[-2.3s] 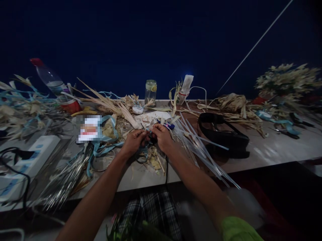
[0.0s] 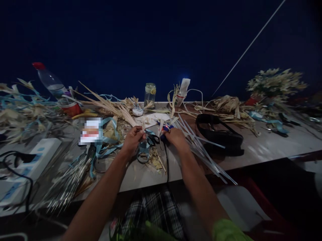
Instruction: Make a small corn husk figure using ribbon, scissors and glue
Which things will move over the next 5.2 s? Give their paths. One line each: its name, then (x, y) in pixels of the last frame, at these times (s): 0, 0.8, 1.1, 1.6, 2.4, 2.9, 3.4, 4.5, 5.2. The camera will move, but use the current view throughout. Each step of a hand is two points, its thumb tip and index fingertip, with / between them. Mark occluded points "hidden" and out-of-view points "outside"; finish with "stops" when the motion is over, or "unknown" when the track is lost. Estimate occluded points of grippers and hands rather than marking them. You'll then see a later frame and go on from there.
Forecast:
small corn husk figure: (143, 130) (143, 130) (143, 129) (142, 129) (138, 127) (139, 127) (140, 127) (138, 127) (136, 127)
left hand: (145, 131)/(143, 130) (144, 130)/(143, 130) (144, 130)/(142, 130) (144, 130)/(142, 129) (139, 127)/(137, 127) (141, 128)/(139, 128) (142, 128)/(141, 128) (139, 128)/(138, 128) (137, 127)/(137, 127)
right hand: (164, 131)/(169, 135) (171, 128)/(169, 129) (168, 128)/(169, 129) (159, 129)/(158, 125) (168, 122)/(164, 122) (160, 132)/(167, 135) (163, 130)/(165, 133) (163, 128)/(157, 126) (154, 133)/(154, 132)

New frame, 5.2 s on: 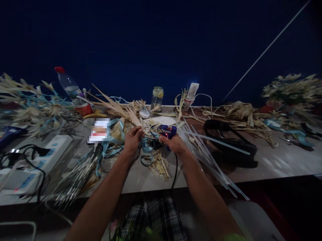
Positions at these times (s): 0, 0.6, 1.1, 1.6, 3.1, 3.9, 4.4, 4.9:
small corn husk figure: (142, 129) (143, 128) (143, 128) (143, 128) (144, 129) (152, 133) (155, 135) (156, 137)
left hand: (143, 129)/(143, 129) (144, 130)/(143, 129) (144, 130)/(144, 129) (144, 130)/(144, 129) (145, 130)/(143, 129) (152, 134)/(151, 136) (155, 137)/(153, 139) (152, 139)/(155, 140)
right hand: (160, 136)/(159, 135) (159, 137)/(158, 134) (159, 137)/(158, 132) (159, 137)/(158, 134) (176, 125)/(167, 133) (159, 133)/(156, 132) (155, 136)/(156, 136) (155, 136)/(156, 137)

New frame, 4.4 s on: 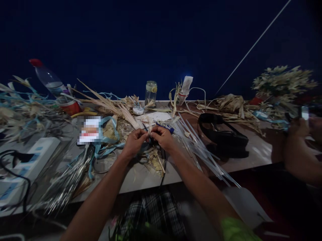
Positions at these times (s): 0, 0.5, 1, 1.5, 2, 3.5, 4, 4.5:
right hand: (150, 133)/(150, 133) (150, 134)/(151, 134) (150, 134)/(151, 133) (155, 130)/(155, 132) (155, 131)/(158, 133) (151, 137)/(150, 135) (152, 133)/(153, 133) (151, 132)/(152, 133)

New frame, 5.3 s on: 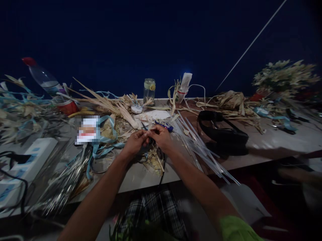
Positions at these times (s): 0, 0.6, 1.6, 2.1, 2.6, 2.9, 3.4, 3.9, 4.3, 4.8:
left hand: (149, 133)/(148, 139) (148, 132)/(150, 133) (143, 130)/(140, 133) (136, 127)/(137, 127) (146, 132)/(147, 131) stops
right hand: (146, 132)/(151, 132) (149, 130)/(150, 132) (146, 136)/(145, 137) (148, 134)/(147, 136) (148, 131)/(147, 133) (148, 131)/(147, 133) (147, 133)/(150, 135) (146, 133)/(151, 135) (148, 132)/(147, 133) (148, 132)/(153, 134)

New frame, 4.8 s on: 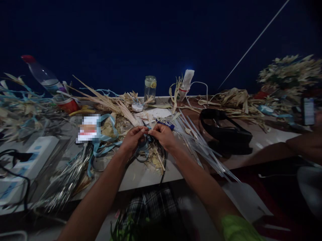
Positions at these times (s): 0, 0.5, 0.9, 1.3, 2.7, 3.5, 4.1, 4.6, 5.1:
small corn husk figure: (149, 129) (149, 130) (150, 130) (138, 120) (133, 120) (140, 124) stops
light blue ribbon: (143, 143) (143, 143) (143, 143) (143, 143) (143, 143) (145, 136) stops
left hand: (146, 130)/(147, 129) (149, 132)/(150, 131) (151, 134)/(149, 135) (140, 125)/(139, 127) (135, 123)/(134, 126) (142, 126)/(143, 128) (144, 129)/(141, 132) (143, 129)/(140, 131) (142, 127)/(138, 130)
right hand: (148, 131)/(154, 133) (149, 130)/(155, 132) (148, 130)/(149, 130) (157, 125)/(154, 123) (152, 146)/(150, 147) (151, 133)/(149, 132) (151, 134)/(151, 134) (153, 132)/(154, 133) (156, 126)/(158, 130)

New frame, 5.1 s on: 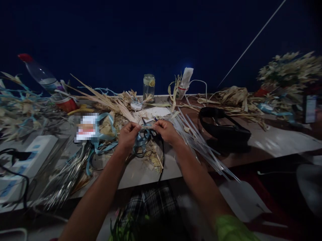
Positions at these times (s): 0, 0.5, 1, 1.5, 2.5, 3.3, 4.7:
left hand: (140, 126)/(137, 129) (138, 124)/(136, 127) (139, 124)/(137, 127) (140, 125)/(141, 131) (143, 127)/(143, 129) stops
right hand: (154, 125)/(156, 128) (152, 126)/(151, 123) (154, 124)/(153, 126) (156, 125)/(152, 124) (151, 124)/(152, 127) (153, 122)/(153, 126) (154, 122)/(155, 126)

